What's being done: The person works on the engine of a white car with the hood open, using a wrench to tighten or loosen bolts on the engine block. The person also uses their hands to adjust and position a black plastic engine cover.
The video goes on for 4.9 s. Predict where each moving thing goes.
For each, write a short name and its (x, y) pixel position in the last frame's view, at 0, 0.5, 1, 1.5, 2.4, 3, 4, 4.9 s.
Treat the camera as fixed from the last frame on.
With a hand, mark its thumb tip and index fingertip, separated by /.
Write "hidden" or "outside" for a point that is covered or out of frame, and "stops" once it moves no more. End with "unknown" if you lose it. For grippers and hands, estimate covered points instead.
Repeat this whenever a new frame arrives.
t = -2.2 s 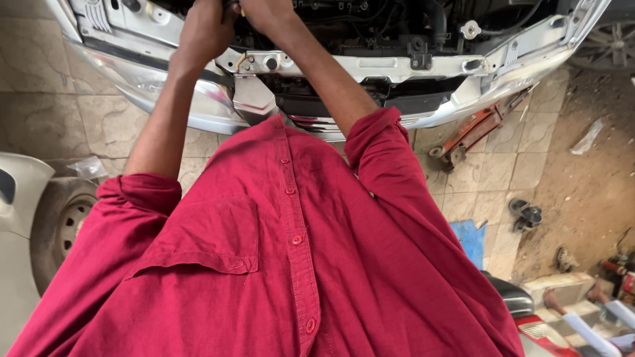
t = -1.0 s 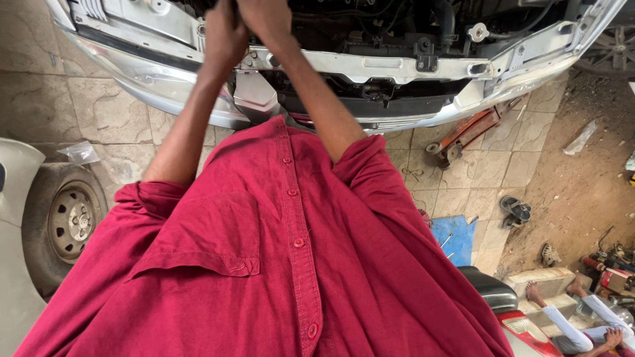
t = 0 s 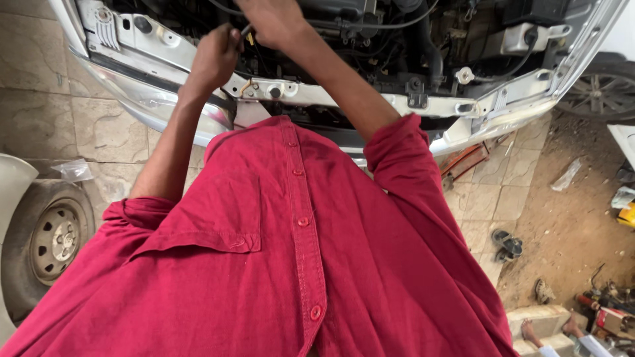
black T-handle socket wrench: (243, 32) (261, 22) (294, 57) (332, 96) (371, 122) (373, 116) (445, 4) outside
left hand: (236, 30)/(236, 44) (259, 40)/(269, 49) (219, 69)/(225, 71) (253, 100)/(257, 101) (300, 140)/(296, 137) (318, 109)/(312, 107) (266, 79)/(259, 76) (267, 78)/(265, 71)
right hand: (259, 23)/(245, 1) (251, 27)/(262, 9) (270, 15)/(268, 23) (349, 129)/(349, 133) (404, 157)/(401, 162) (400, 150)/(398, 159) (502, 13)/(496, 25) outside

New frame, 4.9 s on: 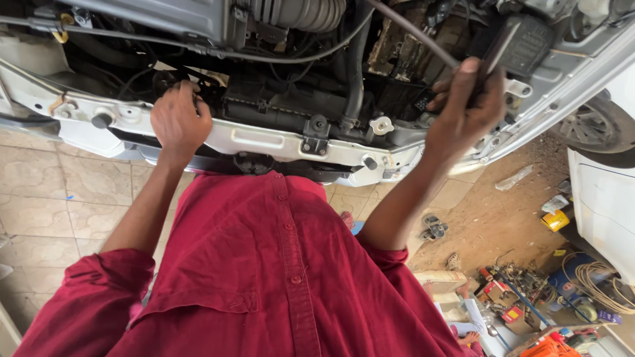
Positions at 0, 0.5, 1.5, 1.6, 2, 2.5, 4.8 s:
black T-handle socket wrench: (427, 42) (399, 141) (297, 163) (282, 142) (270, 136) (271, 136) (282, 150)
left hand: (198, 99)/(194, 91) (204, 98)/(198, 89) (280, 129)/(278, 116) (274, 120)/(282, 115) (268, 84)/(283, 90) (266, 83)/(280, 89) (279, 136)/(275, 134)
right hand: (472, 67)/(463, 65) (429, 191)/(419, 188) (290, 179)/(290, 169) (275, 189)/(276, 177) (257, 186)/(262, 175) (256, 190)/(263, 178) (297, 184)/(322, 169)

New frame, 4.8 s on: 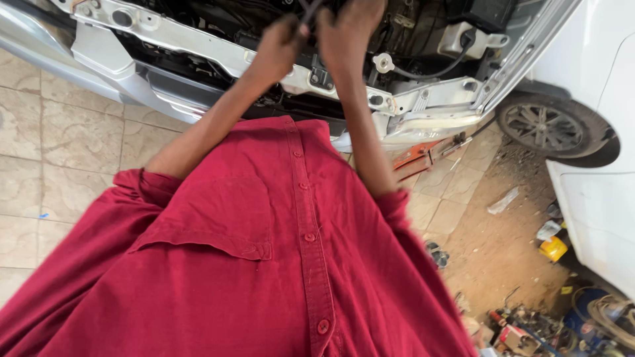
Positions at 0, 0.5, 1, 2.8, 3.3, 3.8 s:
black T-handle socket wrench: (312, 12) (309, 6) (333, 23) (351, 119) (353, 117) (354, 114)
left hand: (305, 22)/(299, 30) (322, 62)/(329, 35) (275, 25)/(280, 28) unknown
right hand: (332, 6)/outside (312, 24)/(320, 22) (360, 54)/(360, 45) (391, 167)/(385, 165) (395, 164)/(390, 161) (400, 161)/(391, 160)

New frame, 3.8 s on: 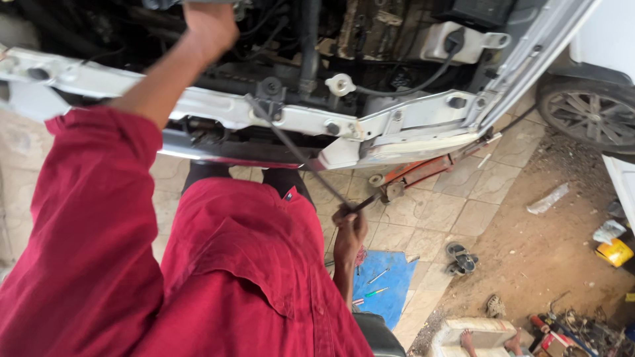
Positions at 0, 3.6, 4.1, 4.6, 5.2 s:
black T-handle socket wrench: (301, 157) (238, 26) outside (332, 122) (57, 63)
left hand: (229, 21)/(231, 7) (239, 55)/(242, 39) (156, 2)/outside (133, 57)/(144, 53) (107, 89)/(117, 86)
right hand: (352, 210)/(345, 206) outside outside (389, 210)/(387, 206) (148, 274)/(127, 243)

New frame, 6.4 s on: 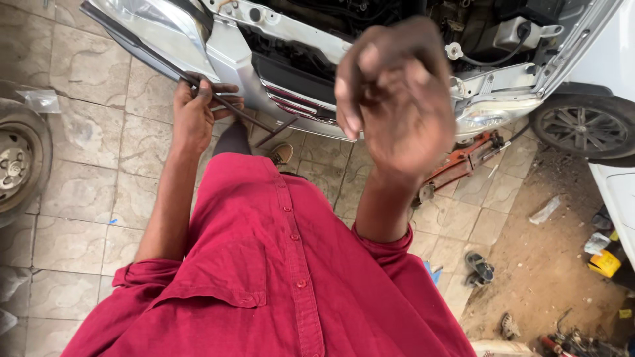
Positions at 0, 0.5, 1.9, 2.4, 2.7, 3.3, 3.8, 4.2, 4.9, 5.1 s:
black T-handle socket wrench: (193, 82) (198, 50) (242, 10) outside outside outside outside outside outside outside
left hand: (202, 77)/(207, 79) (194, 41)/(194, 37) outside outside outside outside outside outside outside outside
right hand: (409, 58)/(369, 59) (288, 84)/(293, 70) (289, 69)/(286, 60) outside outside outside outside outside outside outside

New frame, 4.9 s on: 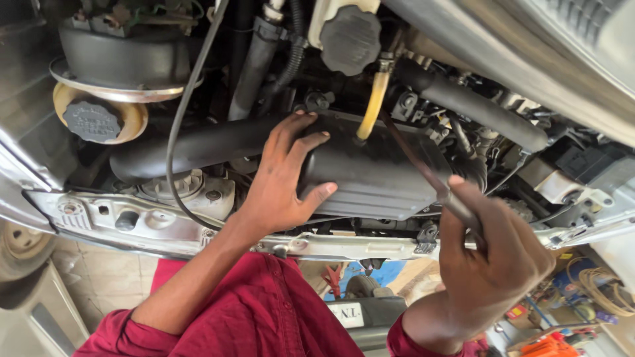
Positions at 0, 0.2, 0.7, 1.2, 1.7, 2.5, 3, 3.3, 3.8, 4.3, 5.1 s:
black T-handle socket wrench: (417, 162) (415, 167) (449, 151) (455, 146) (473, 164) (473, 131) (468, 111) (500, 206) (430, 346) (460, 351) (525, 296)
left hand: (335, 185)/(323, 134) (335, 182)/(327, 129) (344, 171)/(333, 118) (355, 178)/(331, 116) (345, 173)/(317, 117) (267, 247)/(256, 210) unknown
right hand: (453, 192)/(463, 185) (443, 202)/(455, 191) (512, 191)/(513, 178) (481, 171)/(501, 177) (461, 160)/(490, 169) (492, 136)/(562, 118) (452, 110)/(490, 97) (547, 251)/(562, 238) outside outside (537, 340)/(542, 346)

